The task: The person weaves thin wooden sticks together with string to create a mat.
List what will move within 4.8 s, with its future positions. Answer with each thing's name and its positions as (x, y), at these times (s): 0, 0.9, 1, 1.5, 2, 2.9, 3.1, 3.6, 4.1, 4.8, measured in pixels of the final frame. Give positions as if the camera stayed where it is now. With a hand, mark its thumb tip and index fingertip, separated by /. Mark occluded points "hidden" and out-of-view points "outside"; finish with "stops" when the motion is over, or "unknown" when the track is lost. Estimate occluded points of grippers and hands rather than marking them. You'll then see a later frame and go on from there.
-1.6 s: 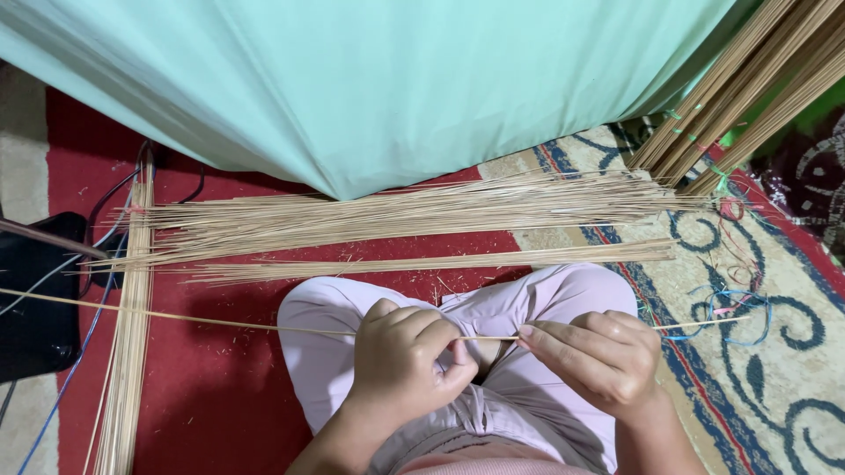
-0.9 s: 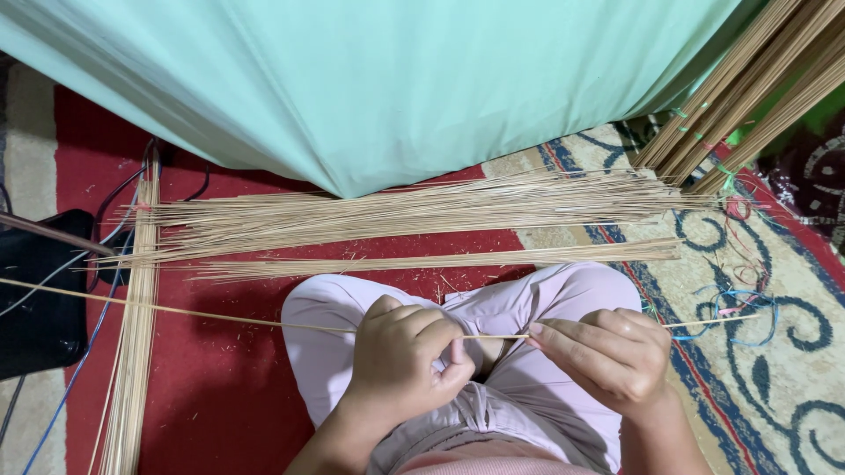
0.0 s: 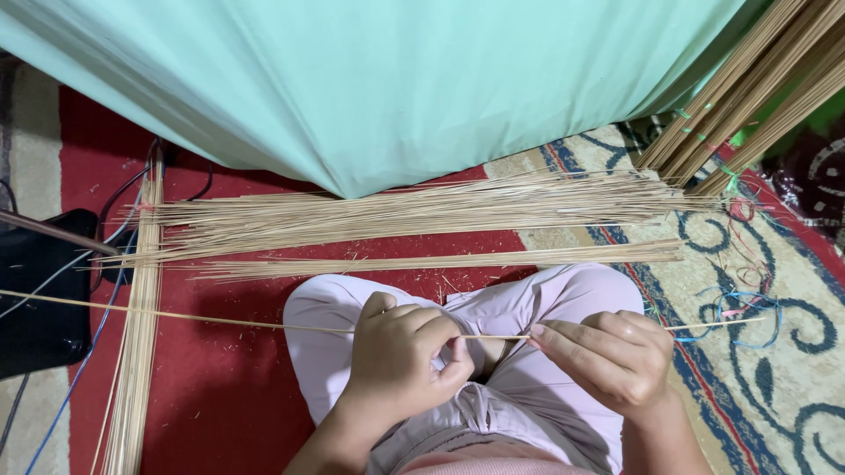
thin wooden stick: (349, 331) (349, 331) (349, 330) (347, 328) (343, 331) (341, 329) (341, 327) (343, 328) (443, 319) (451, 279)
left hand: (451, 339)/(450, 346) (446, 339)/(443, 348) (443, 342)/(442, 348) (442, 346)/(441, 348) (441, 341)/(440, 348) (435, 334)/(434, 345) (431, 340)/(437, 343) (436, 316)/(442, 322) (477, 321)/(469, 323) (365, 290)/(362, 289)
right hand: (549, 339)/(539, 330) (553, 334)/(548, 325) (553, 333)/(547, 324) (552, 334)/(545, 325) (554, 335)/(544, 329) (560, 333)/(549, 327) (561, 331)/(552, 325) (532, 333)/(527, 321) (505, 324)/(489, 313) (705, 265)/(705, 261)

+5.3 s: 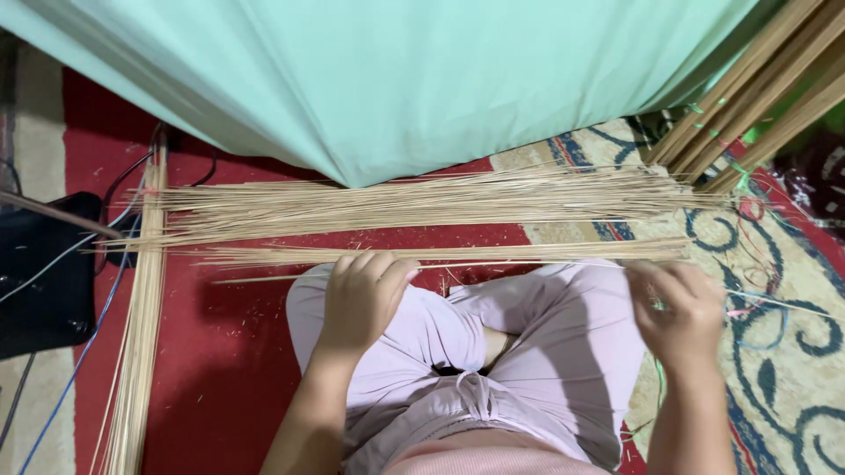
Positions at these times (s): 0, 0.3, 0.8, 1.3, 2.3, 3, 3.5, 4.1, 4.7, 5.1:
thin wooden stick: (515, 263) (505, 252) (584, 276) (681, 254) (437, 162) (429, 243) (438, 260) hidden hidden hidden
left hand: (414, 272)/(415, 272) (373, 261)/(378, 260) (389, 292)/(393, 288) (476, 326)/(476, 320) (521, 249)/(547, 237) (381, 249)/(376, 248) (409, 265)/(415, 246) (406, 233)/(406, 224) (422, 234)/(419, 223) (458, 233)/(456, 229)
right hand: (629, 270)/(628, 266) (792, 242)/(790, 238) outside (584, 253)/(641, 219) (586, 309)/(581, 295) (585, 239)/(585, 236) (565, 265)/(558, 250) (548, 230)/(546, 227) (545, 221)/(546, 221) (508, 223)/(504, 219)

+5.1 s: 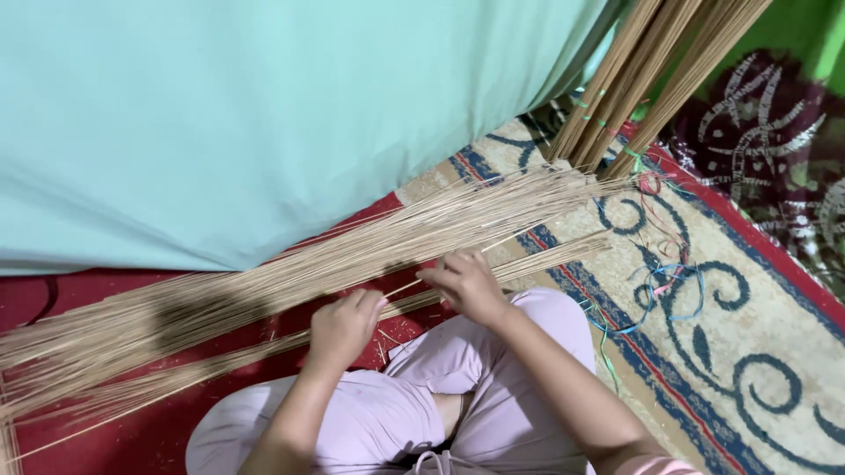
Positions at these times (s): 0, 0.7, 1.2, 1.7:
thin wooden stick: (357, 306) (274, 458) outside outside
left hand: (381, 306)/(378, 300) (257, 457)/outside (328, 469)/outside (344, 472)/(345, 470)
right hand: (432, 282)/(427, 278) (489, 354)/(494, 347) (498, 382)/(490, 372) (480, 410)/(479, 406)

